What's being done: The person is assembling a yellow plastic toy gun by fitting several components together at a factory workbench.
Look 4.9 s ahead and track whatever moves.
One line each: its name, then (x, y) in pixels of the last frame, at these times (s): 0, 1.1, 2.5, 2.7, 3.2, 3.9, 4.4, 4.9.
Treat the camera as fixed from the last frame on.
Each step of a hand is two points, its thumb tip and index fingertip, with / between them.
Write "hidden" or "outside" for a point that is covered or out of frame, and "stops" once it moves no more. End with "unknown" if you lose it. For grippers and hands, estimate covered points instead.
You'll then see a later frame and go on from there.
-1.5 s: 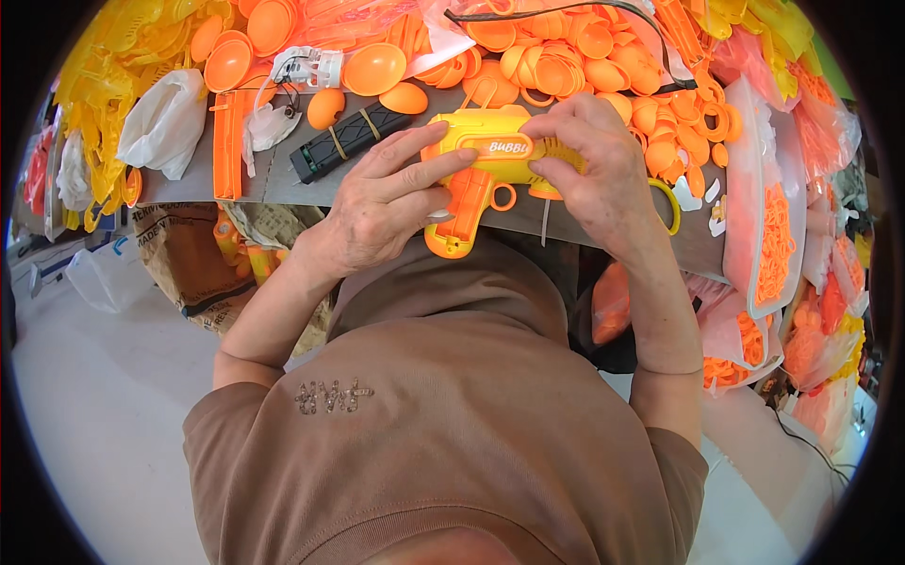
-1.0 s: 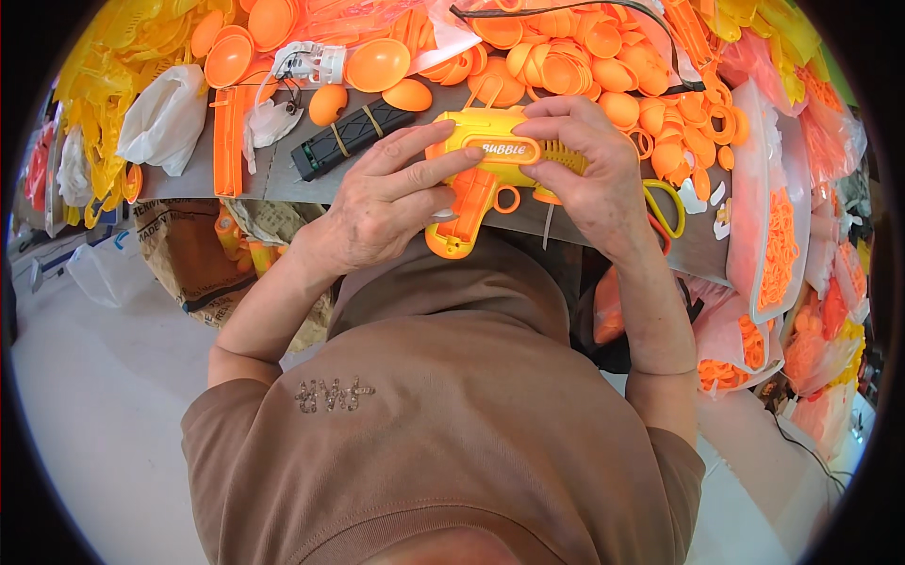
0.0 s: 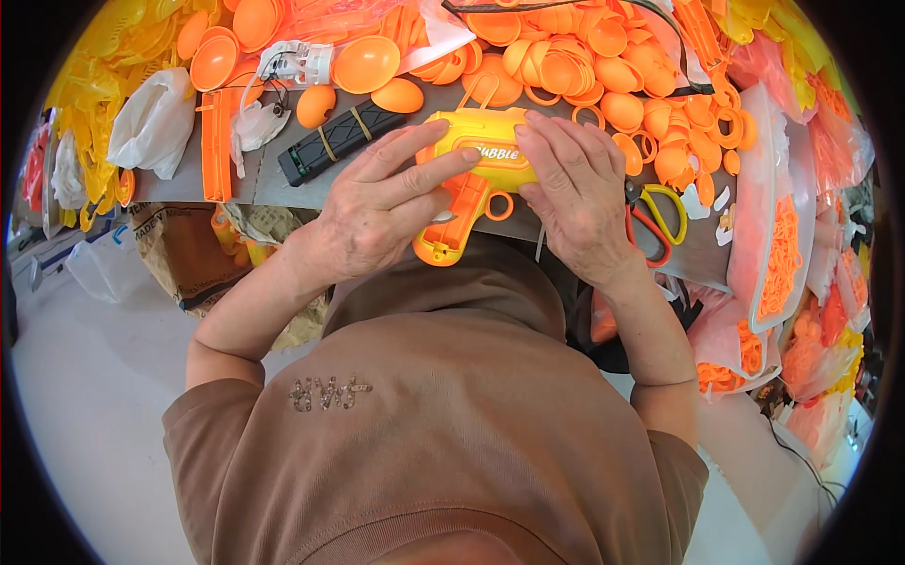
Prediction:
yellow toy bubble gun: (481, 161) (484, 169) (513, 183) (521, 189) (506, 147) (508, 146) (500, 149) (522, 136)
orange oval trim ring: (477, 93) (477, 93) (477, 93) (467, 108) hidden hidden (527, 133) (534, 132)
left hand: (435, 208)/(427, 200) (431, 210)/(433, 204) (465, 237)/(465, 221) (485, 223)/(478, 212) (469, 177)/(473, 165) (484, 177)/(479, 168) (440, 129)/(457, 125) (461, 128)/(487, 134)
right hand: (531, 191)/(525, 132) (511, 209)/(528, 138) (522, 96)/(498, 67) (503, 98)/(489, 89) (566, 107)/(566, 96) (553, 123)/(540, 118) (545, 149)/(554, 128) (498, 172)/(504, 167)

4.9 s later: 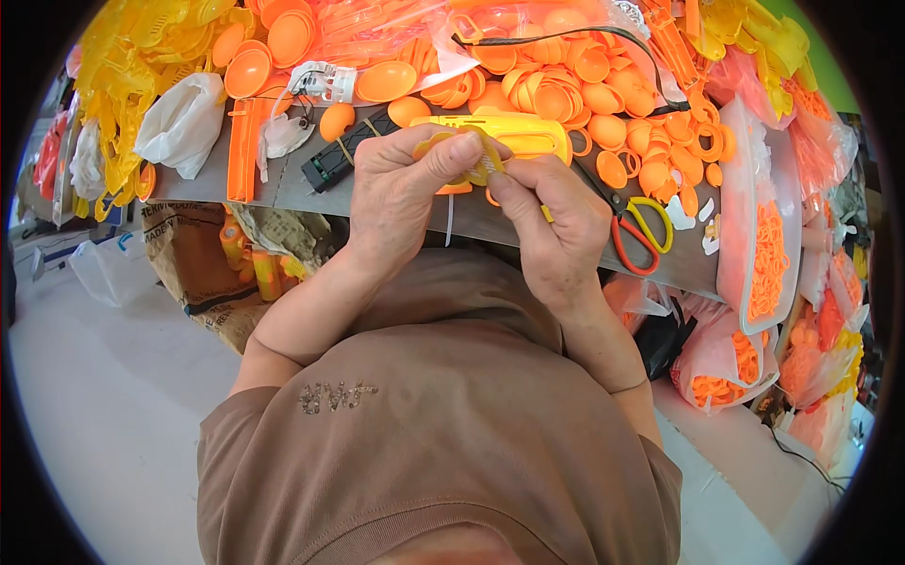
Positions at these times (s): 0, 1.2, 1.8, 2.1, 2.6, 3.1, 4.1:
yellow toy bubble gun: (516, 145) (516, 145) (517, 158) (516, 160) (519, 161) (517, 159) (496, 188)
orange oval trim ring: (526, 143) (526, 143) (524, 145) (525, 147) (523, 149) (522, 147) (517, 183)
oval Bubble sticker: (485, 158) (529, 197) (536, 144) (526, 147) (524, 149) (523, 148) (520, 182)
oval Bubble sticker with yellow backing: (441, 145) (471, 197) hidden hidden hidden hidden hidden
left hand: (467, 138)/(487, 145) (498, 181)/(506, 195) (471, 195)/(475, 173) (472, 200)/(478, 180) (463, 201)/(472, 188) (466, 198)/(471, 189) (390, 131)/(429, 136)
right hand: (497, 178)/(501, 174) (550, 215)/(565, 203) (565, 157)/(574, 121) (543, 159)/(556, 116) (551, 149)/(550, 130) (548, 138)/(549, 128) (522, 202)/(541, 151)

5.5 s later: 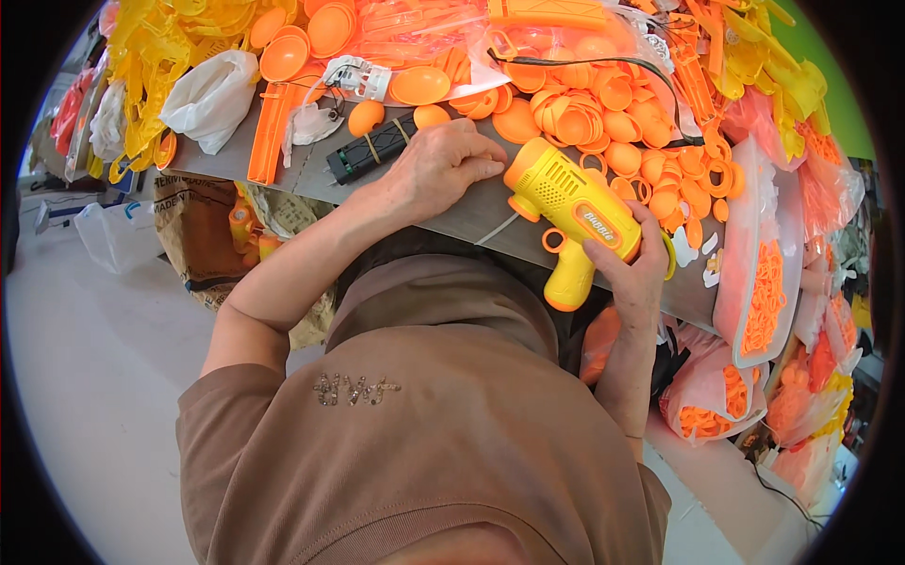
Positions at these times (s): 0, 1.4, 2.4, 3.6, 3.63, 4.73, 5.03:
yellow toy bubble gun: (573, 209) (214, 260) (246, 262) hidden hidden hidden hidden
yellow gun shell half: hidden hidden hidden (527, 179) (532, 223) (563, 188) (563, 188)
left hand: (493, 167)/(495, 157) (181, 271)/(205, 242) (198, 132)/(187, 120) (426, 56)/(430, 52) (466, 115)/(466, 109) outside outside
right hand: (589, 245)/(618, 202) (481, 256)/(467, 212) (520, 228)/(514, 203) (593, 252)/(622, 189) (589, 265)/(621, 200) (628, 205)/(625, 172) (581, 14)/outside

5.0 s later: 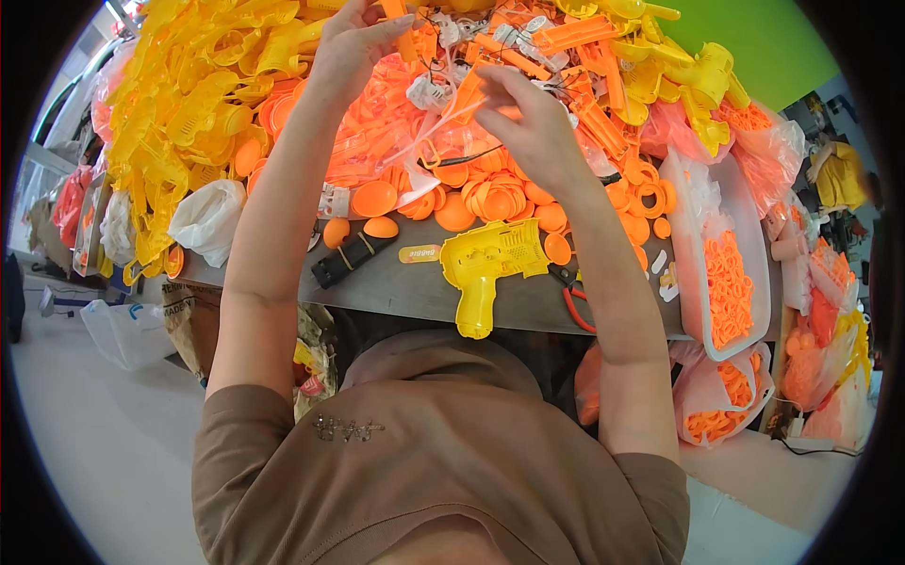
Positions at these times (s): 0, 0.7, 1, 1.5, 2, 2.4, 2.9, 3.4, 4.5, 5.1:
yellow gun shell half: (488, 260) (488, 260) (488, 260) (488, 260) (488, 260) (488, 260) (488, 260) (488, 260) (488, 260) (477, 287)
white motor unit with tube: hidden (399, 85) (389, 114) (397, 145) (416, 94) (437, 130) (437, 136) (439, 137) (525, 202) (510, 225)
orange battery holder: (402, 25) (453, 19) (484, 18) (550, 21) (530, 23) hidden hidden hidden (435, 173) (435, 173)
left hand: (408, 16)/outside (358, 63)/(333, 46) (411, 122)/(376, 98) (329, 155)/(416, 119) (422, 101)/(445, 91) (439, 127)/(468, 130) (433, 130)/(461, 134) (435, 130)/(461, 134) (514, 229)/(517, 208) (508, 252)/(509, 225)
right hand: (475, 113)/(481, 76) outside/(407, 5) outside/(395, 5) (533, 23)/(503, 29) (521, 15)/(508, 28) (526, 108)/(521, 101) (478, 241)/(480, 233) (486, 179)/(506, 156) (512, 240)/(510, 238) (515, 257)/(521, 264)

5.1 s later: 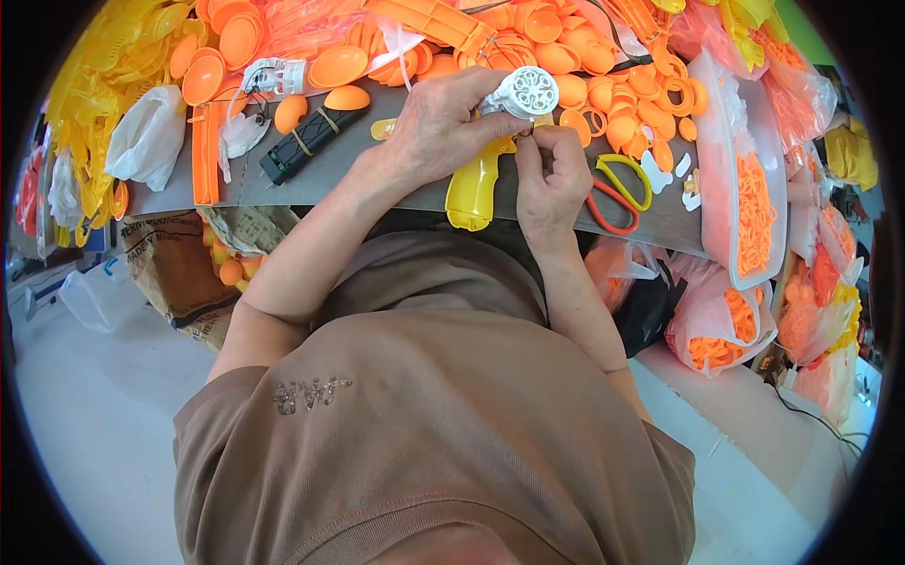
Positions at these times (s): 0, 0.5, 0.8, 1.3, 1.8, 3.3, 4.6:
yellow gun shell half: (478, 167) (478, 161) (476, 161) (482, 160) (459, 164) (448, 133) (448, 133)
white motor unit with tube: (520, 93) (519, 80) (522, 85) (528, 84) (513, 83) (501, 90) (525, 96)
red and yellow scissors: (615, 188) (615, 188) (615, 188) (615, 188) (615, 188) (611, 169) (634, 165)
left hand: (518, 126)/(519, 94) (520, 115)/(512, 83) (521, 120)/(512, 87) (528, 116)/(515, 86) (504, 111)/(498, 76) (496, 125)/(489, 91) (492, 226)/(507, 199)
right hand: (524, 134)/(531, 143) (522, 131)/(528, 136) (522, 134)/(530, 137) (522, 128)/(535, 137) (498, 131)/(508, 125) (586, 191)/(595, 167) (571, 98)/(549, 76)

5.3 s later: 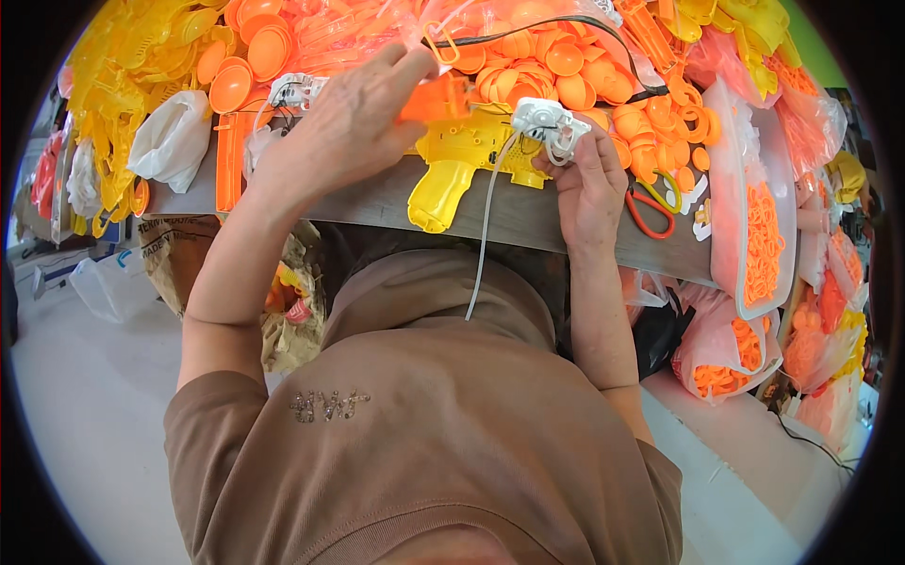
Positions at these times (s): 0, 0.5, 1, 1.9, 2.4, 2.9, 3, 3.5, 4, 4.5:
white motor unit with tube: (549, 127) (524, 129) (523, 132) (520, 132) (522, 132) (523, 130) (523, 131) (527, 131) (509, 139) (507, 135)
orange battery holder: (431, 100) (423, 142) (435, 138) (435, 130) (451, 130) (446, 173) (447, 174) (450, 170) (441, 143) hidden
left hand: (418, 122)/(424, 75) (431, 165)/(445, 118) (443, 152)/(454, 117) (444, 141)/(440, 115) (461, 135)/(460, 112) (458, 144)/(467, 112) (456, 141)/(468, 108) (451, 145)/(471, 115) (482, 144)/(471, 123) (479, 161)/(477, 154)
right hand: (586, 138)/(569, 117) (541, 142)/(549, 122) (542, 149)/(547, 128) (535, 148)/(546, 129) (538, 147)/(546, 129) (539, 146)/(547, 128) (539, 146)/(547, 128) (558, 140)/(550, 127) (517, 133)/(509, 111) (505, 135)/(504, 112)

